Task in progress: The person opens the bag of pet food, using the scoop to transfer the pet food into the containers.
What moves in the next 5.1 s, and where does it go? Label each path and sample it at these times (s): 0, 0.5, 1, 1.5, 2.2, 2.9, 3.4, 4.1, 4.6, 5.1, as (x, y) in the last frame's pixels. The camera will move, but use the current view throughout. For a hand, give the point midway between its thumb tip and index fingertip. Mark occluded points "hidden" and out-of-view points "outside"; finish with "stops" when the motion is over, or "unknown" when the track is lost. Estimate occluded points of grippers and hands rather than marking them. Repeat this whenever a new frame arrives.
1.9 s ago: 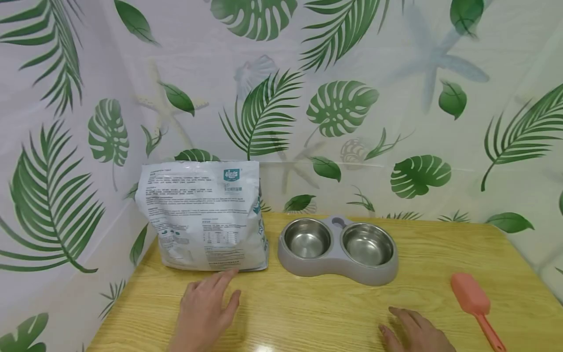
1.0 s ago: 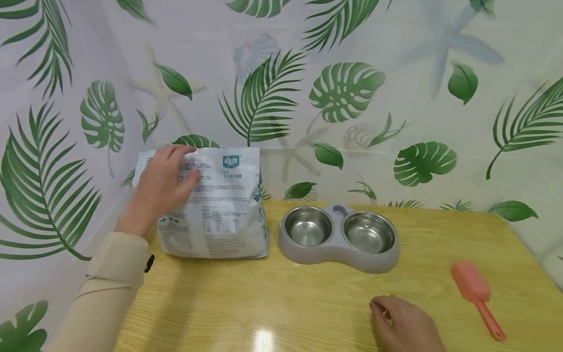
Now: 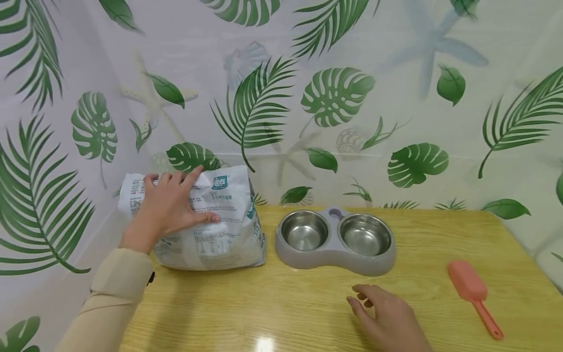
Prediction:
teal and white pet food bag: (199, 219) (193, 235) (189, 254) (193, 262) (216, 258) (223, 254) (231, 265) (234, 270) stops
left hand: (225, 190) (225, 213) (228, 241) (236, 251) (259, 254) (267, 255) (271, 294) (274, 323) (273, 320) (279, 318)
right hand: (351, 286) (304, 263) (268, 259) (267, 258) (284, 246) (289, 257) (292, 273) (294, 302) (288, 304) (287, 310)

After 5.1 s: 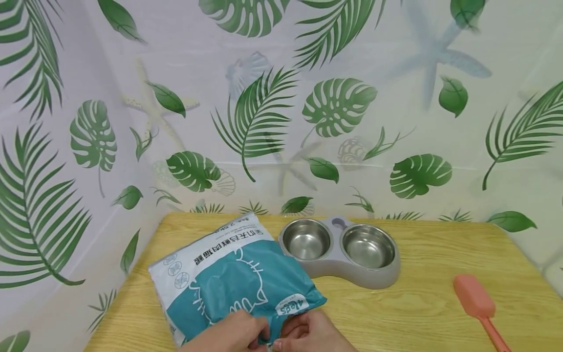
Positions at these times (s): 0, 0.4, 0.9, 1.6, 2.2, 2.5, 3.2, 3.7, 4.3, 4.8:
teal and white pet food bag: (233, 281) (233, 280) (233, 281) (233, 280) (233, 280) (234, 281) (233, 280) (232, 279) (231, 276) (220, 273)
left hand: (279, 334) (279, 333) (277, 338) (270, 333) (266, 341) (267, 343) (263, 332) (264, 328) (268, 308) (252, 292)
right hand: (287, 326) (287, 325) (288, 329) (289, 331) (292, 323) (292, 324) (301, 338) (306, 319) (314, 293) (297, 279)

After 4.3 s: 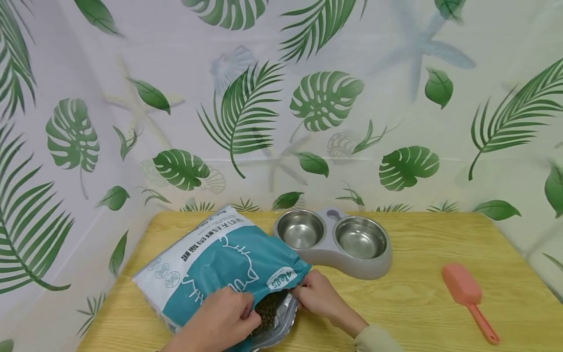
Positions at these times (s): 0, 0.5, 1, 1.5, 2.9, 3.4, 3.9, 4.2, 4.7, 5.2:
teal and white pet food bag: (222, 275) (211, 272) stops
coral pink plastic scoop: (466, 294) (466, 294) (466, 294) (466, 294) hidden hidden hidden (373, 289) (284, 312) (271, 306)
left hand: (260, 305) (244, 290) (248, 284) (230, 256) (222, 236) stops
right hand: (306, 288) (289, 274) (291, 276) (289, 280) unknown

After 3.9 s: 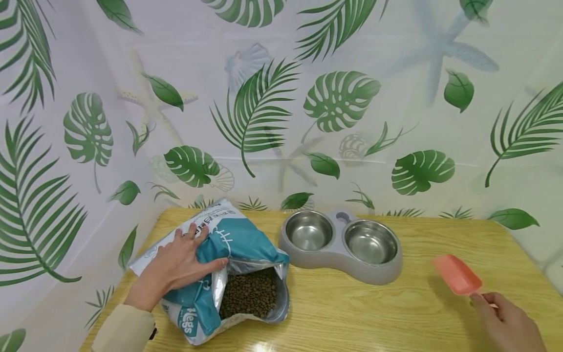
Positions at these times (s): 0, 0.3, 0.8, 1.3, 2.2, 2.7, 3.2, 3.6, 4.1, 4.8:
coral pink plastic scoop: hidden (384, 296) (292, 315) (280, 308) (282, 306) (291, 282) (329, 237) (329, 231) (326, 224) (299, 284)

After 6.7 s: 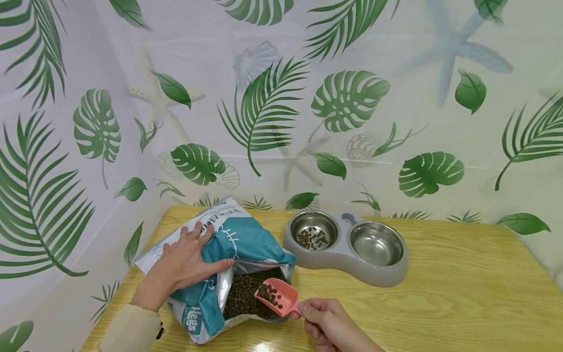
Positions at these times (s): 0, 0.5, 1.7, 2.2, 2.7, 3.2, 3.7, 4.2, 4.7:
coral pink plastic scoop: (282, 299) (285, 293) (333, 237) (330, 230) (329, 227) (312, 263) (288, 313) (273, 308) (281, 306)
right hand: (303, 300) (305, 295) (341, 243) (337, 240) (338, 236) (333, 263) (312, 304) (295, 304) (303, 303)

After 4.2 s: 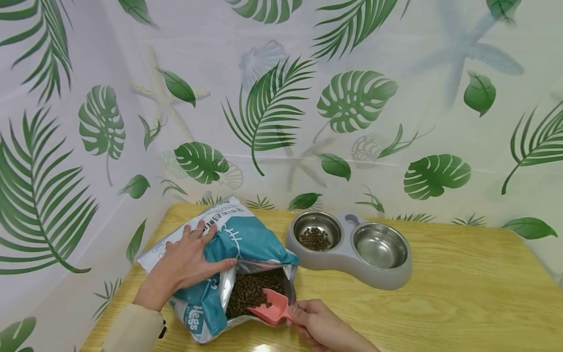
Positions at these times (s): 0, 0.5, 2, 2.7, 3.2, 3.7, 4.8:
coral pink plastic scoop: (275, 309) (283, 307) (331, 244) (339, 232) (340, 229) (342, 234) (295, 304)
right hand: (297, 305) (306, 304) (343, 246) (345, 238) (347, 235) (355, 243) (319, 299)

